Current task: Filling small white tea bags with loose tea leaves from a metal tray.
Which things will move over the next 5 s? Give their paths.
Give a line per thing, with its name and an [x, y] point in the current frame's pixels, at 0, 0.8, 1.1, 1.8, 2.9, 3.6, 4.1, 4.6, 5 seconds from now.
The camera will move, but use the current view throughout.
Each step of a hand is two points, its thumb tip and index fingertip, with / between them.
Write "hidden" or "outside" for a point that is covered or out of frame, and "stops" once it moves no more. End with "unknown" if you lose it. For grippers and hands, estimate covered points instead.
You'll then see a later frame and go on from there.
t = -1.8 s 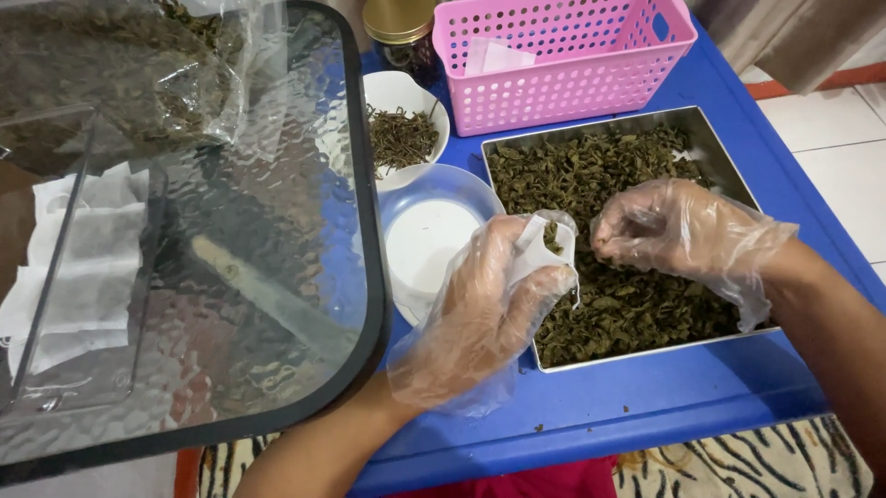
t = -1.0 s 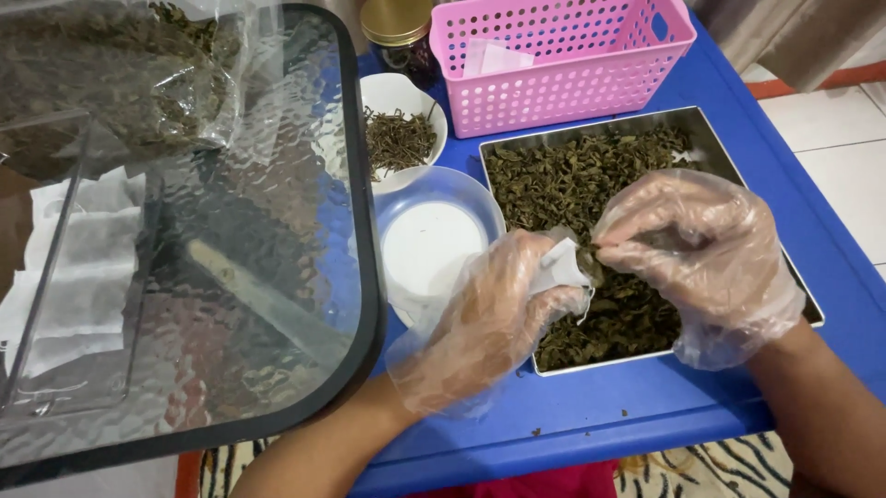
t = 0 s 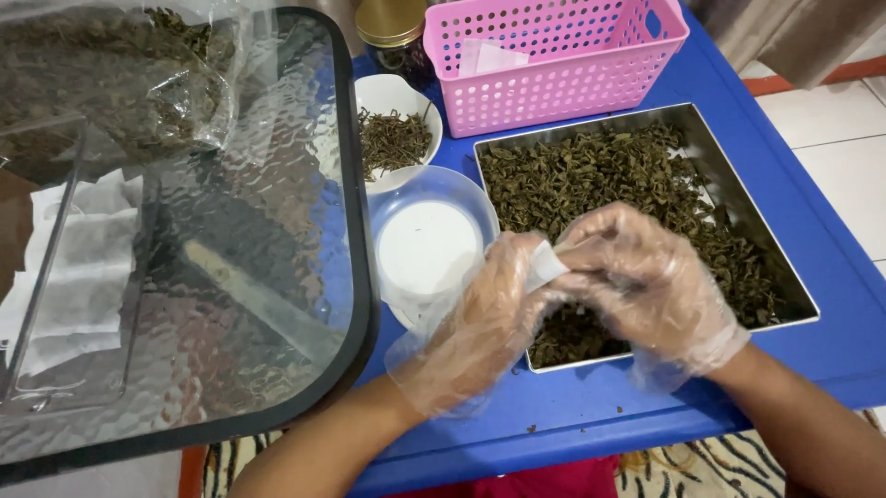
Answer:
small white drawstring tea bag: [544, 266] [550, 270] [551, 277] [558, 285] [547, 249] stops
left hand: [553, 284]/[550, 249] [537, 258]/[548, 249] [538, 270]/[558, 252] [549, 268]/[556, 266] [542, 274]/[536, 233] [533, 269]/[529, 223] [545, 272]/[528, 225] [549, 276]/[530, 222] [548, 280]/[531, 223]
right hand: [568, 285]/[550, 259] [574, 272]/[569, 249] [578, 275]/[571, 242] [571, 298]/[567, 271] [632, 233]/[619, 219] [575, 270]/[585, 277] [579, 295]/[565, 281] [547, 305]/[542, 300] [554, 309]/[541, 289]

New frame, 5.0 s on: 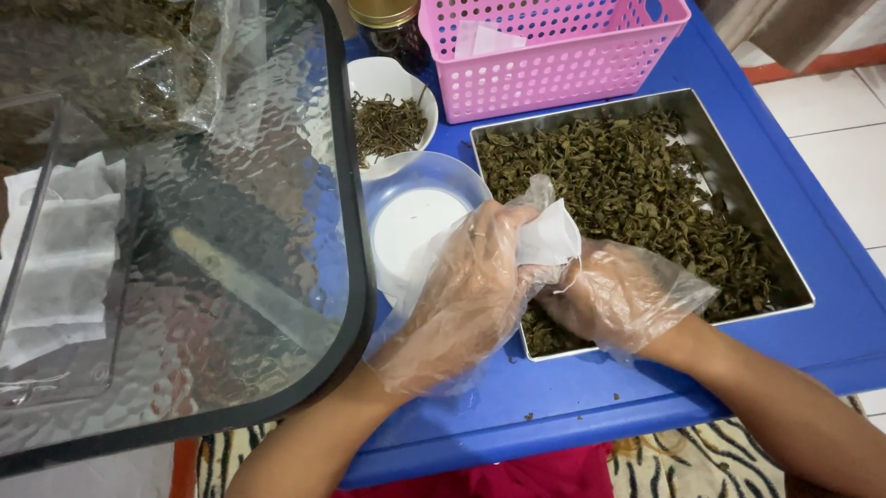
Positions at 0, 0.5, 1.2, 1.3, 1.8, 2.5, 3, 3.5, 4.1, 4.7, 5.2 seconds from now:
small white drawstring tea bag: [547, 237] [533, 230] [554, 261] [539, 252] [534, 240] stops
left hand: [551, 266]/[534, 208] [531, 256]/[520, 208] [543, 288]/[536, 226] [534, 277]/[525, 225] [531, 268]/[517, 216] [523, 273]/[516, 216] [525, 268]/[518, 217] [541, 271]/[521, 217] [528, 275]/[521, 223] [528, 272]/[520, 218] [541, 268]/[517, 217]
right hand: [554, 296]/[542, 277] [560, 270]/[563, 272] [405, 101]/[400, 89] [443, 103]/[435, 105] [552, 304]/[539, 294] [549, 290]/[547, 286] [576, 247]/[574, 246] [572, 288]/[551, 282] [572, 274]/[545, 261] [565, 269]/[556, 253] [555, 277]/[530, 254]

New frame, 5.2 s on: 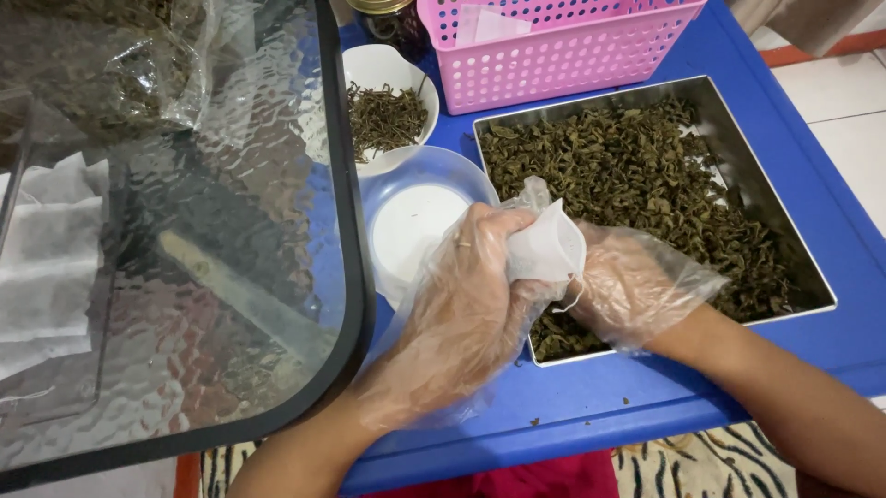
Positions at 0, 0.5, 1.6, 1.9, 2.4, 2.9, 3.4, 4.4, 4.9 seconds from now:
pinch of dried tea leaves: hidden hidden hidden hidden hidden [601, 244] [617, 232] [590, 253] [586, 247]
left hand: [552, 275]/[525, 217] [543, 278]/[527, 219] [541, 278]/[523, 219] [545, 277]/[527, 223] [546, 278]/[529, 221] [548, 275]/[534, 228] [504, 267]/[533, 230] [492, 260]/[522, 232] [506, 256]/[523, 192]
right hand: [563, 277]/[537, 252] [576, 270]/[558, 250] [593, 297]/[559, 266] [605, 292]/[570, 250] [587, 321]/[561, 308] [623, 253]/[594, 232] [617, 241]/[612, 217] [600, 267]/[598, 243] [607, 248]/[585, 231]

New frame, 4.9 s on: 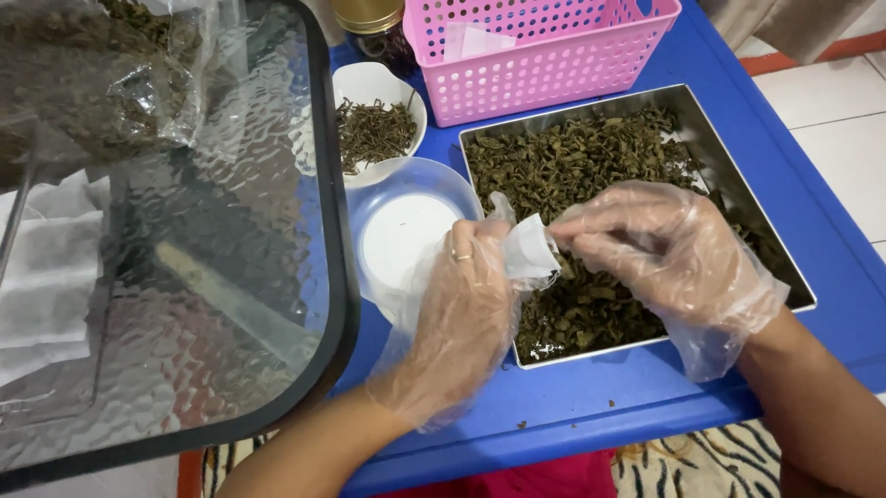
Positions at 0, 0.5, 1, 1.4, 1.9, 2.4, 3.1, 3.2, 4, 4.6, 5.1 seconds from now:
small white drawstring tea bag: [529, 250] [537, 256] [526, 247] [538, 244] [561, 285] [544, 265] [535, 288] [535, 290] [538, 267] stops
left hand: [486, 260]/[500, 198] [484, 264]/[508, 209] [488, 262]/[497, 203] [547, 275]/[530, 229] [526, 258]/[533, 270] [524, 257]/[534, 259] [521, 271]/[545, 274] [527, 272]/[544, 277] [554, 305]/[533, 231] [523, 280]/[534, 232] [523, 288]/[533, 240]
right hand: [578, 249]/[556, 234] [574, 256]/[570, 246] [562, 261]/[564, 241] [574, 251]/[567, 230] [592, 251]/[559, 242] [603, 242]/[576, 226] [561, 277]/[549, 268] [566, 279]/[554, 283] [553, 288]/[544, 264] [602, 288]/[591, 279] [597, 259]/[583, 256]

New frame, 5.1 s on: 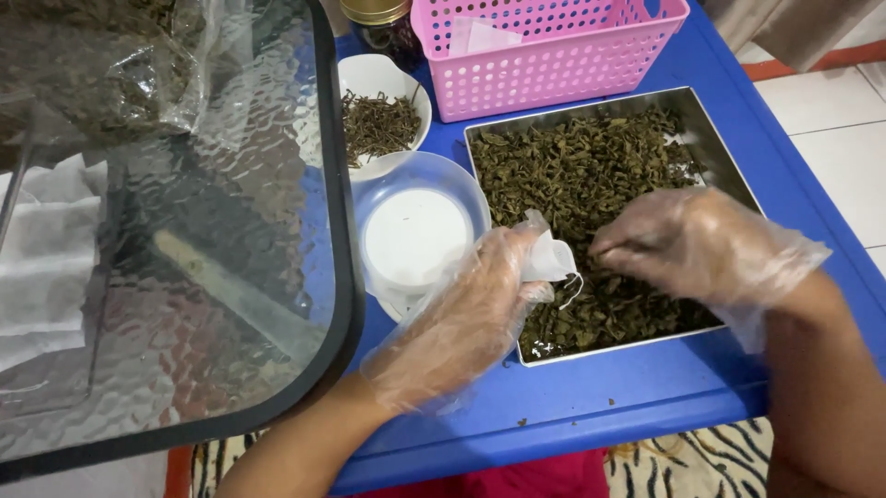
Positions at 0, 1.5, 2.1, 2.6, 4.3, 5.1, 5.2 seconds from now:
small white drawstring tea bag: [548, 259] [564, 268] [555, 254] [562, 270] [569, 256] stops
left hand: [536, 284]/[547, 237] [538, 288]/[558, 248] [557, 281]/[549, 237] [544, 265]/[555, 262] [572, 282]/[570, 272] [572, 274]/[569, 275] [566, 272]/[567, 261]
right hand: [605, 258]/[591, 254] [589, 251]/[588, 254] [571, 288]/[573, 245] [615, 265]/[578, 256] [588, 269]/[586, 221] [596, 267]/[583, 248] [584, 283]/[581, 243]

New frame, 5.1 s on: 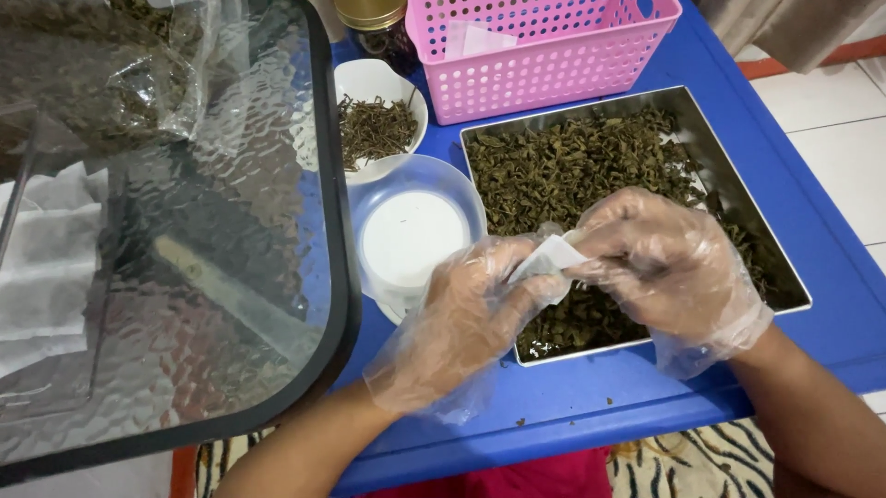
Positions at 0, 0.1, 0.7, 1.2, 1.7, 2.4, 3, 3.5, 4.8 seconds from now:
small white drawstring tea bag: [548, 264] [551, 262] [538, 267] hidden hidden [364, 265] [364, 265] hidden [499, 272]
left hand: [559, 277]/[559, 278] [553, 276]/[556, 264] [513, 293]/[519, 274] [278, 268]/[308, 249] [272, 257]/[297, 234] [265, 244]/[272, 234] [255, 249]/[266, 244] [269, 260]/[275, 243] [470, 270]/[474, 257]
right hand: [585, 270]/[572, 251] [573, 286]/[570, 247] [568, 254]/[563, 250] [448, 210]/[447, 216] [482, 174]/[465, 164] [626, 94]/[625, 68] [594, 119]/[589, 99] [444, 234]/[422, 220] [491, 285]/[503, 269]

